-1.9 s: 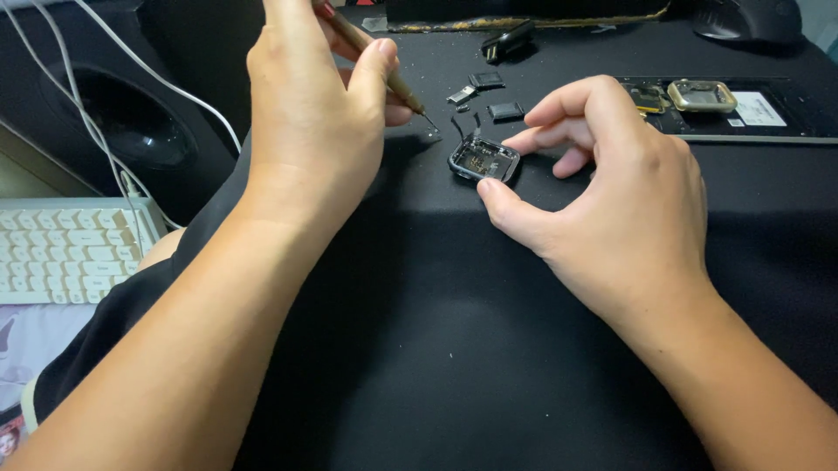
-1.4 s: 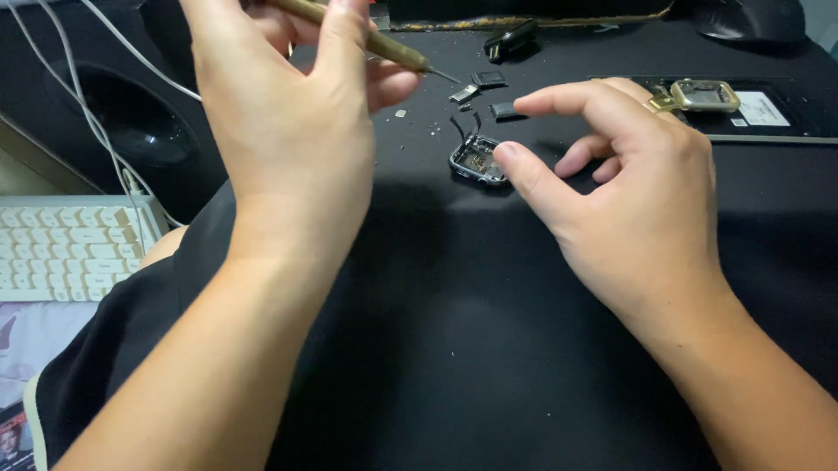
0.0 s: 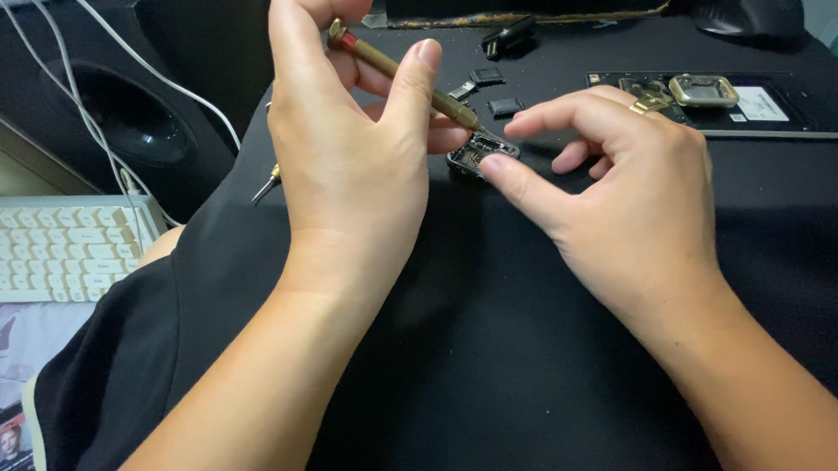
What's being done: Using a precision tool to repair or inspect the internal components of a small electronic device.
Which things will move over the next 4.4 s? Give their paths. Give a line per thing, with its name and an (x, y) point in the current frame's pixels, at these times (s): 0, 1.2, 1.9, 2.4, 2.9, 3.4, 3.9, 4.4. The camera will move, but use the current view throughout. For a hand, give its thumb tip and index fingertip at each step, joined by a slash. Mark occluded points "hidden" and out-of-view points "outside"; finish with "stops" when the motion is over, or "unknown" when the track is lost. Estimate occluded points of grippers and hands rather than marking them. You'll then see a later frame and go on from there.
brass precision screwdriver with red band: (414, 84) (454, 78) (455, 78) (467, 81) (466, 88) (474, 89) (458, 93) (473, 97)
open dark smartwatch housing: (482, 154) (488, 157) (489, 158) (499, 153) (502, 152) (500, 151) (492, 152) (503, 153)
left hand: (424, 46)/(368, 20) (484, 64)/(435, 23) (486, 70)/(435, 22) (481, 115)/(501, 53) (473, 113)/(515, 46) (470, 96)/(517, 56) (475, 108)/(503, 81) (472, 113)/(520, 62)
right hand: (486, 166)/(507, 138) (480, 164)/(544, 107) (482, 164)/(546, 108) (481, 161)/(539, 109) (486, 164)/(541, 113) stops

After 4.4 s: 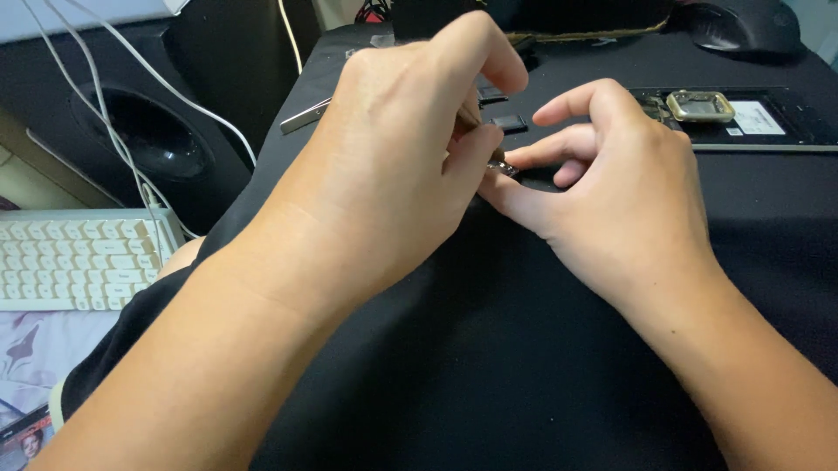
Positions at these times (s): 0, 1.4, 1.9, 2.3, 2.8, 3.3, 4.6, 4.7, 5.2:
brass precision screwdriver with red band: (465, 118) (343, 91) (377, 97) (368, 79) (372, 73) (424, 90) (430, 95) stops
open dark smartwatch housing: (498, 167) (480, 171) stops
left hand: (465, 132)/(506, 87) (342, 64)/(318, 54) (389, 130)/(402, 141) (374, 56)/(356, 53) (370, 42)/(365, 52) (427, 70)/(398, 22) (432, 77)/(406, 26) stops
right hand: (482, 181)/(539, 132) (476, 184)/(534, 126) (473, 187)/(533, 130) (474, 190)/(531, 128) (496, 164)/(516, 136) (502, 156)/(509, 150) (505, 159)/(511, 160) stops

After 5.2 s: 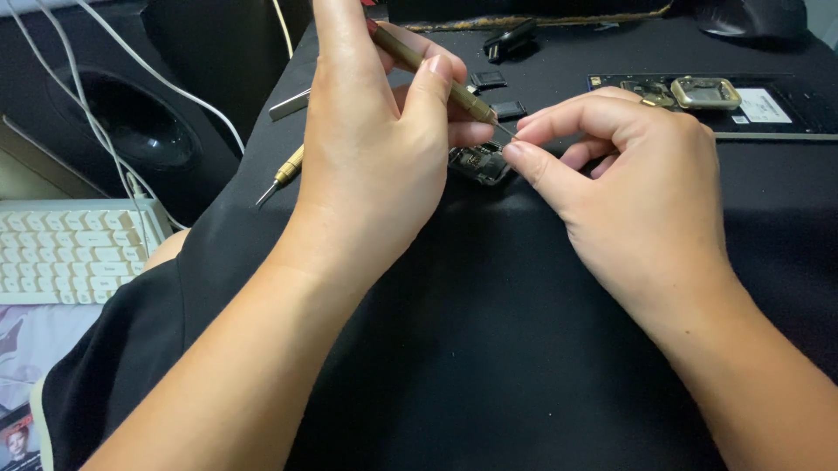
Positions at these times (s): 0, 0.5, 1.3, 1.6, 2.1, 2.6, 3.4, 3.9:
brass precision screwdriver with red band: (433, 76) (433, 76) (434, 77) (434, 78) (425, 72) (449, 83) (458, 82) (464, 80)
open dark smartwatch housing: (481, 162) (481, 162) (481, 162) (481, 162) (481, 162) (494, 160) stops
left hand: (434, 57)/outside (433, 58)/(406, 1) (428, 61)/outside (432, 65)/(407, 4) (427, 52)/(402, 25) (472, 79)/(454, 53) (471, 96)/(463, 33) (474, 102)/outside
right hand: (509, 149)/(516, 145) (508, 148)/(514, 147) (508, 150)/(514, 146) (508, 151)/(515, 145) (473, 192)/(521, 115) (478, 166)/(544, 106) (479, 166)/(543, 112) (479, 165)/(541, 115)

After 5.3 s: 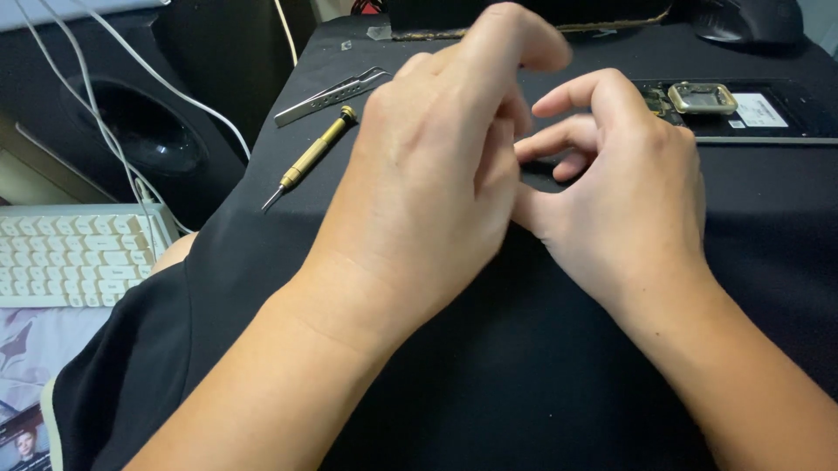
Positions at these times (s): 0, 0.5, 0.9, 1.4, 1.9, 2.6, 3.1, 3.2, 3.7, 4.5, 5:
brass precision screwdriver with red band: (498, 115) (497, 129) (486, 124) (473, 119) (469, 119) (436, 118) (296, 95) (271, 82) (340, 81) (295, 91) (297, 111)
open dark smartwatch housing: hidden hidden hidden (504, 162) (506, 164) (492, 162) (483, 162) stops
left hand: (474, 147)/(550, 78) (475, 158)/(565, 92) (483, 115)/(537, 70) (482, 119)/(534, 56) (464, 136)/(528, 49) (457, 111)/(472, 38) (321, 98)/(241, 29) (272, 68)/(206, 22) (334, 57)/(375, 116) (296, 74)/(263, 40) (287, 94)/(262, 36)
right hand: (492, 177)/(548, 123) (496, 176)/(548, 128) (488, 173)/(546, 126) (485, 168)/(543, 124) (485, 159)/(541, 124) (481, 175)/(544, 115) (480, 175)/(545, 118) (482, 176)/(543, 120) (481, 175)/(543, 122) (479, 179)/(540, 124) (477, 187)/(534, 130)

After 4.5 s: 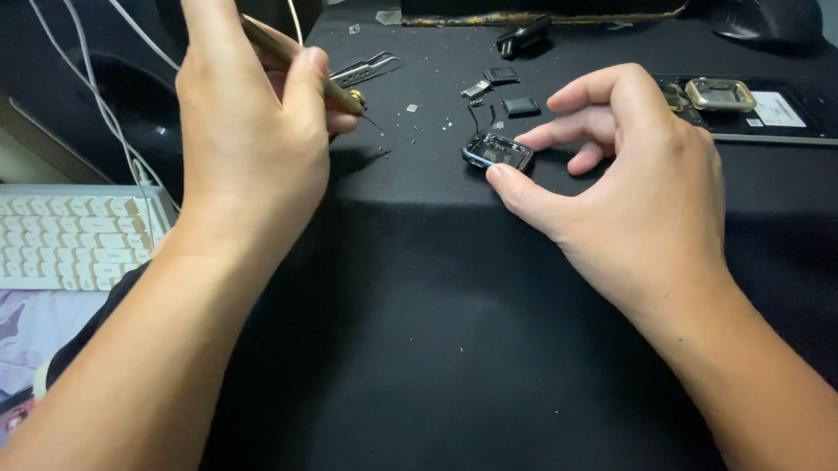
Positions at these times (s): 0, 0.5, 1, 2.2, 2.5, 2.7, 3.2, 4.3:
brass precision screwdriver with red band: (308, 71) (310, 92) (399, 74) (319, 92) (303, 66) (311, 71) (420, 92) (446, 89)
left hand: (309, 53)/(277, 13) (300, 73)/(276, 9) (418, 23)/(361, 11) (297, 40)/(300, 25) (287, 29)/(279, 18) (311, 46)/outside (399, 61)/(372, 5) (429, 55)/outside
right hand: (495, 170)/(561, 114) (493, 178)/(555, 120) (504, 164)/(514, 143) (505, 161)/(527, 139) (509, 161)/(530, 140) (512, 162)/(533, 141) (504, 168)/(514, 146) (517, 163)/(526, 163)

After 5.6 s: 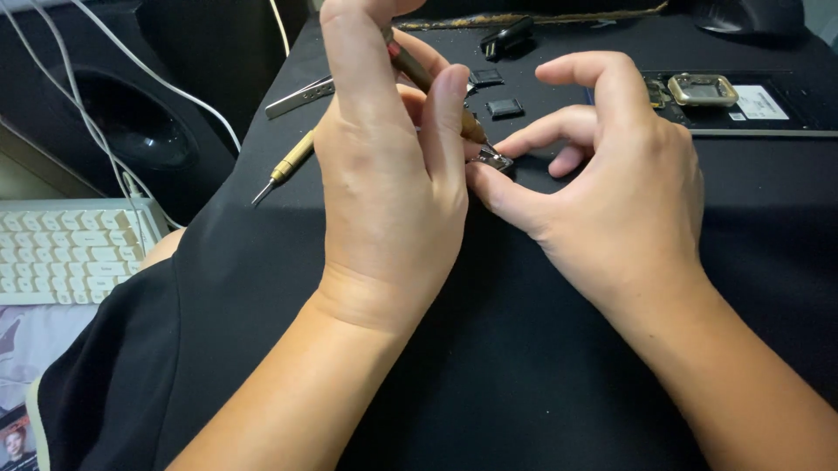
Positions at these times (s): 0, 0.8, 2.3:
brass precision screwdriver with red band: (435, 93) (451, 90) (497, 94)
left hand: (449, 70)/outside (461, 74)/(447, 4) (501, 100)/outside
right hand: (469, 169)/(543, 82) (478, 170)/(541, 93) (477, 169)/(542, 100)

